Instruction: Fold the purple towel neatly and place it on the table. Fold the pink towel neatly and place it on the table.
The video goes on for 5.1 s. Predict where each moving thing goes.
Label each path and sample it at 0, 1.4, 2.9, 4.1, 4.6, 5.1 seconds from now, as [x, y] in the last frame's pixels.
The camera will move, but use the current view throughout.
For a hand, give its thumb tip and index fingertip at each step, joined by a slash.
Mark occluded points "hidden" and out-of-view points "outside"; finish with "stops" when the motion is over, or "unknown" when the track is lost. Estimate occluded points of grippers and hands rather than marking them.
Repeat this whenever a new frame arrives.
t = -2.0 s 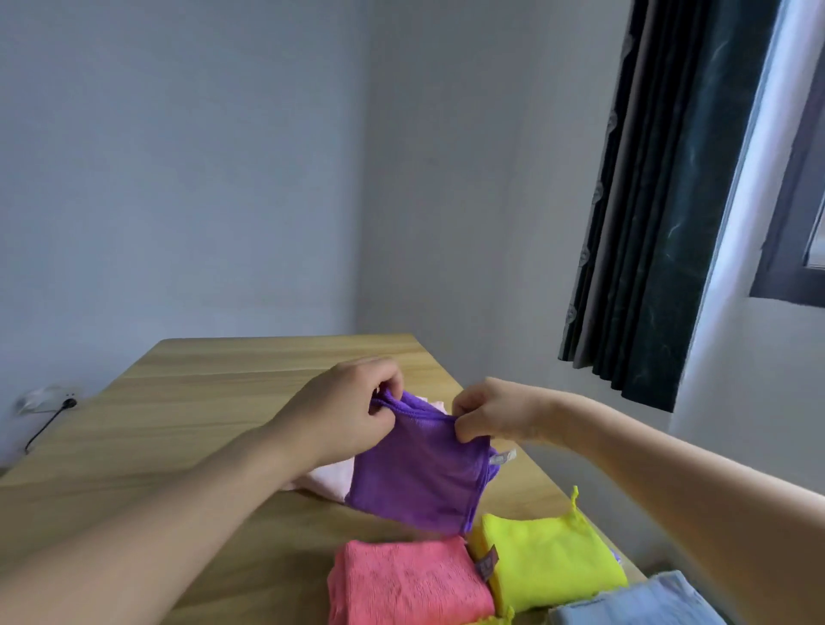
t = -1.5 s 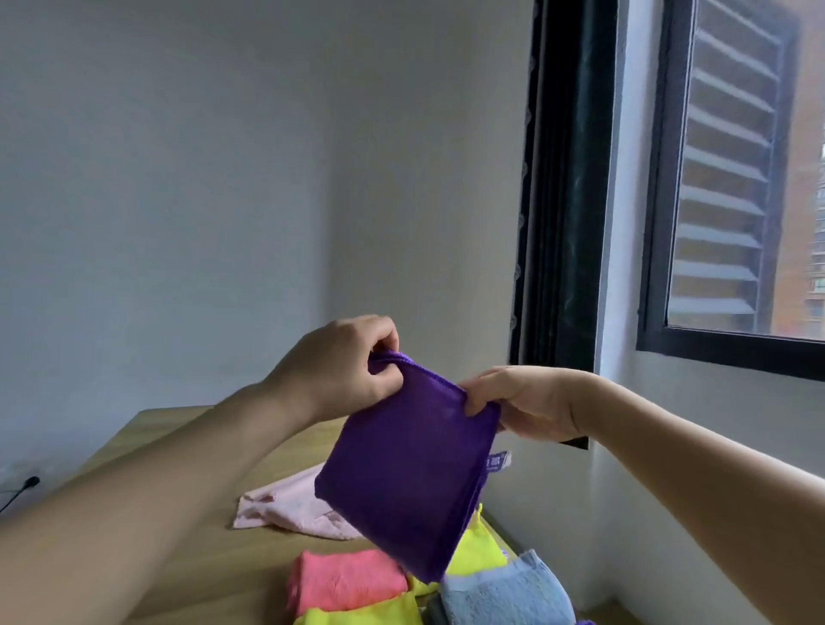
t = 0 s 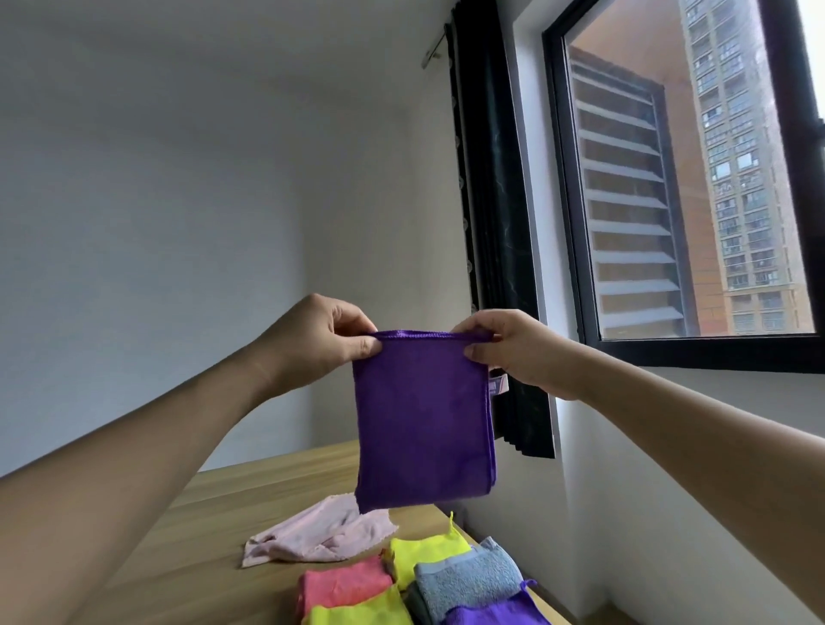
purple towel: [424, 419] [348, 463] [259, 585] outside stops
light pink towel with scalloped edges: [322, 531] [322, 531] [322, 531] [312, 517] stops
left hand: [380, 342]/[382, 344] [318, 466]/[319, 464] [228, 560]/[224, 554] [308, 546]/[316, 537] [298, 540]/[296, 540] [299, 545]/[274, 541]
right hand: [468, 353]/[447, 338] [376, 451]/[365, 444] [292, 554]/[277, 553] [362, 540]/[363, 533] [372, 539]/[384, 532] [370, 531]/[377, 532]

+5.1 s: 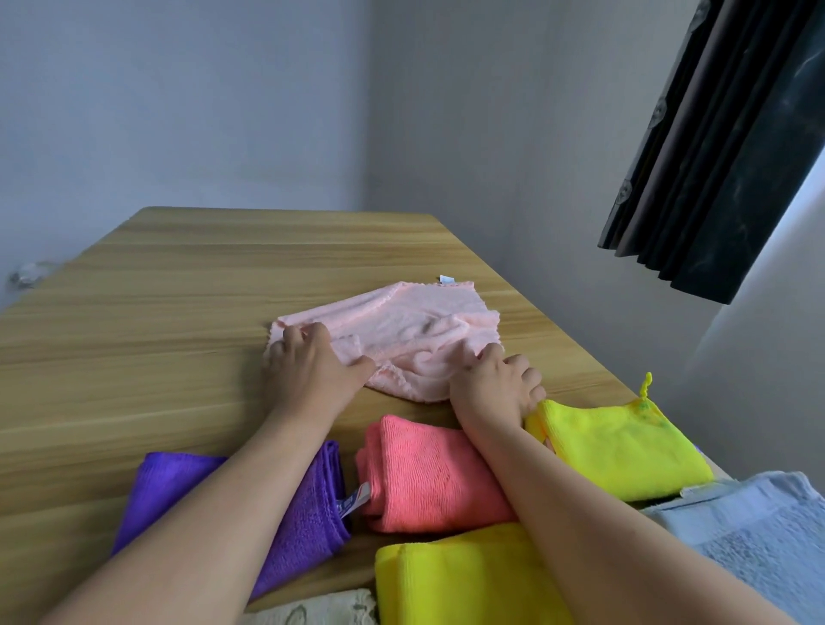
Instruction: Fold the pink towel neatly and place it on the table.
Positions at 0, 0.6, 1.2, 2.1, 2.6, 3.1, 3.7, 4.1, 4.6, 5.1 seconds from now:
light pink towel with scalloped edges: [397, 335] [420, 332] [421, 324] [409, 323] [410, 320] [406, 320] [406, 319] [408, 314] [469, 246] outside
left hand: [359, 356]/[318, 337] [394, 253]/[386, 290] [426, 352]/[424, 338] [405, 347]/[429, 343] [404, 353]/[425, 351] [415, 346]/[407, 342] [425, 345]/[415, 340] [424, 351]/[421, 338] [511, 260]/[498, 173] outside
right hand: [480, 363]/[488, 363] [466, 346]/[465, 336] [477, 354]/[467, 344] [460, 353]/[447, 315] [442, 353]/[436, 341] [446, 349]/[429, 326] [439, 354]/[421, 336] [451, 343]/[445, 338] [505, 174]/[496, 168] outside

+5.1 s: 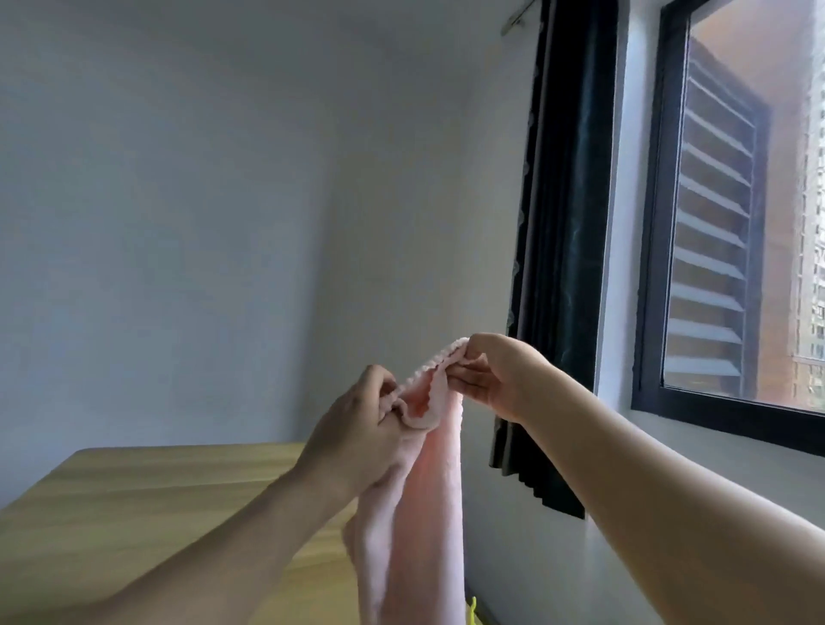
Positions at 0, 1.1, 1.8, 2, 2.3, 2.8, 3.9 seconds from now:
light pink towel with scalloped edges: [419, 496] outside [755, 442] [684, 432] [686, 490] outside [425, 448]
left hand: [401, 406]/[397, 401] [679, 142]/[709, 105] [523, 35]/[657, 47] [536, 6]/[678, 23] outside/[736, 12] [495, 241]/[513, 262] [401, 410]/[398, 408]
right hand: [467, 362]/[459, 355] outside outside outside outside [719, 232]/outside [447, 346]/[432, 331]

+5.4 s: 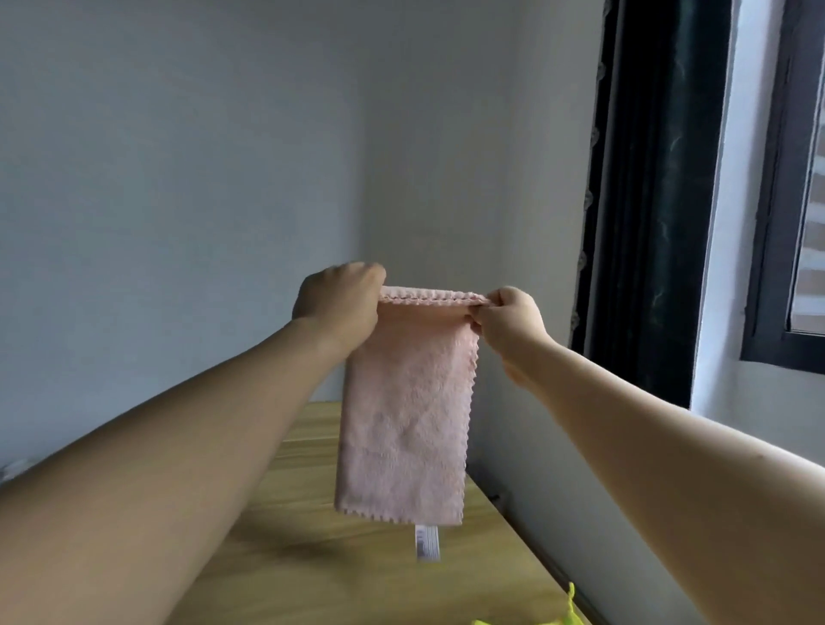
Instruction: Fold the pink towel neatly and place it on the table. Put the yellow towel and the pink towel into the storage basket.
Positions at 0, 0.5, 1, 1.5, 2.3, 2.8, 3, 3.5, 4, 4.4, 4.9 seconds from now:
light pink towel with scalloped edges: [409, 410] [403, 563] [388, 587] [389, 607] [400, 608] [396, 584] [395, 587] [425, 543] [638, 593] [640, 589] [755, 537]
yellow towel with hanging loop: [569, 615] [569, 615] [569, 615] [569, 615] [569, 615] [569, 615] [569, 615] [569, 615] [569, 615] outside [598, 550]
left hand: [350, 291]/[365, 292] [340, 535]/[356, 525] [328, 538]/[333, 551] [337, 564]/[336, 562] [348, 601]/[358, 584] [358, 561]/[345, 568] [356, 565]/[344, 574] [382, 486]/[379, 489] [544, 522]/[553, 513] outside/[525, 620] [608, 543]/[569, 526]
right hand: [480, 313]/[479, 312] [480, 510]/[470, 523] [427, 503]/[423, 506] [410, 541]/[418, 547] [459, 584]/[453, 594] [432, 560]/[436, 542] [434, 559]/[435, 544] [454, 535]/[444, 526] [651, 573]/[660, 578] [658, 592]/[659, 598] [786, 539]/[776, 539]

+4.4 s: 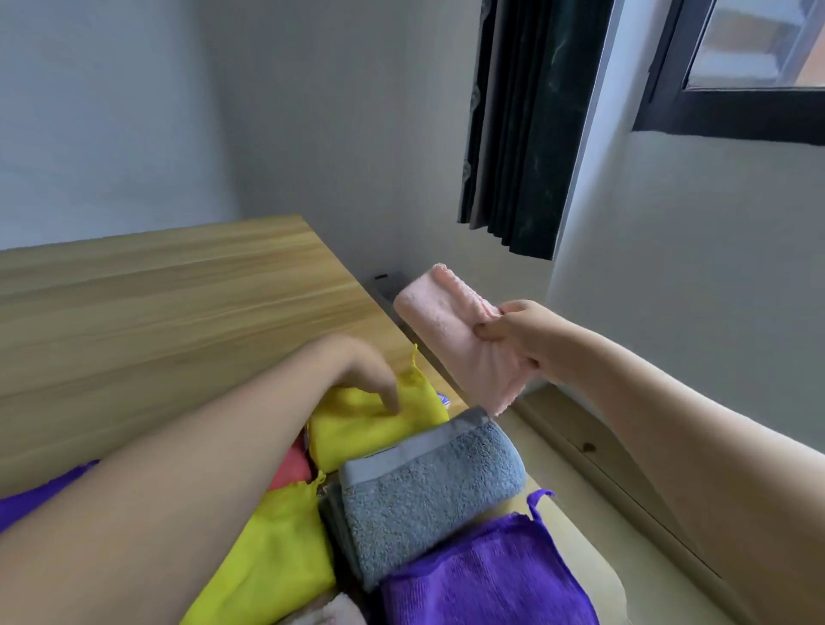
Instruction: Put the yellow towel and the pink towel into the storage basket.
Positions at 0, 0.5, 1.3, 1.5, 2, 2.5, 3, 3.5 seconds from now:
light pink towel with scalloped edges: [464, 338] [552, 272] [813, 265] [691, 236] [567, 211] [468, 182] [427, 186] [413, 187]
yellow towel with hanging loop: [376, 417] [407, 326] [659, 296] [591, 262] [506, 214] [432, 190] [381, 180] [375, 185]
left hand: [399, 402]/[375, 379] [427, 303]/[400, 296] [652, 268]/[630, 277] [581, 241]/[570, 244] [498, 198]/[491, 203] [427, 177]/[426, 180] [378, 167]/[375, 175] [375, 171]/[370, 183]
right hand: [477, 337]/[480, 341] [576, 269]/[569, 271] outside/[798, 261] [710, 212]/[692, 239] [578, 198]/[567, 204] [476, 171]/[471, 177] [433, 174]/[431, 187] [418, 180]/[417, 188]

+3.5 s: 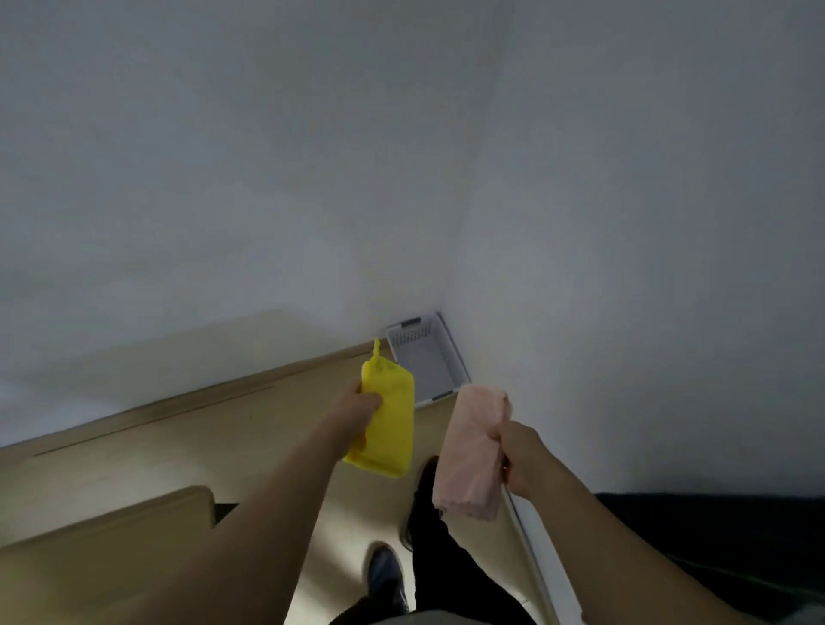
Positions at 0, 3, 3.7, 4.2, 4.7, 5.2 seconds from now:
light pink towel with scalloped edges: [472, 451] [426, 383] hidden hidden [426, 371] [426, 371]
yellow towel with hanging loop: [383, 416] [422, 350] stops
left hand: [384, 398]/[375, 384] [413, 366]/[429, 348] [410, 356]/[415, 346] [416, 361]/[420, 352] [414, 359]/[418, 352] [410, 311]/[409, 304]
right hand: [489, 436]/[481, 439] [433, 381]/[429, 385] unknown

